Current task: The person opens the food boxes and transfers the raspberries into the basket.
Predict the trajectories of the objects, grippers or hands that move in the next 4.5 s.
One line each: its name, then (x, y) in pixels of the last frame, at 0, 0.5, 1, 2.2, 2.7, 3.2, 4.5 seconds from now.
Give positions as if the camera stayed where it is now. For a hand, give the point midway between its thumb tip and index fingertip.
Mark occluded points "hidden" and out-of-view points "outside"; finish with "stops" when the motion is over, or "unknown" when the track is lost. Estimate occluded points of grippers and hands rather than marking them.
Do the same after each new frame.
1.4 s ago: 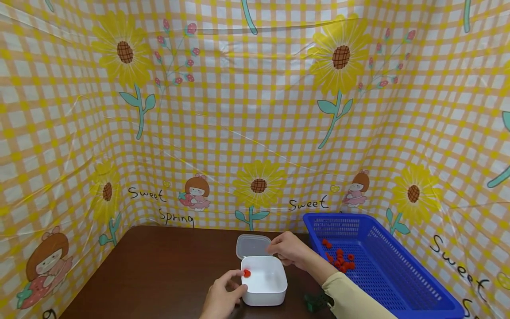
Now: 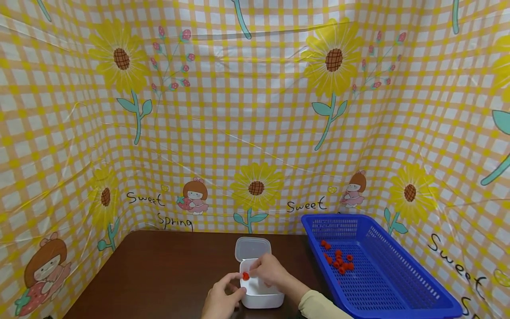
red raspberry: (245, 276) (245, 276) (243, 279) (243, 281) (243, 281) (245, 274) (320, 241)
right hand: (263, 272) (261, 277) (260, 279) (263, 282) (265, 279) (263, 275) (333, 242)

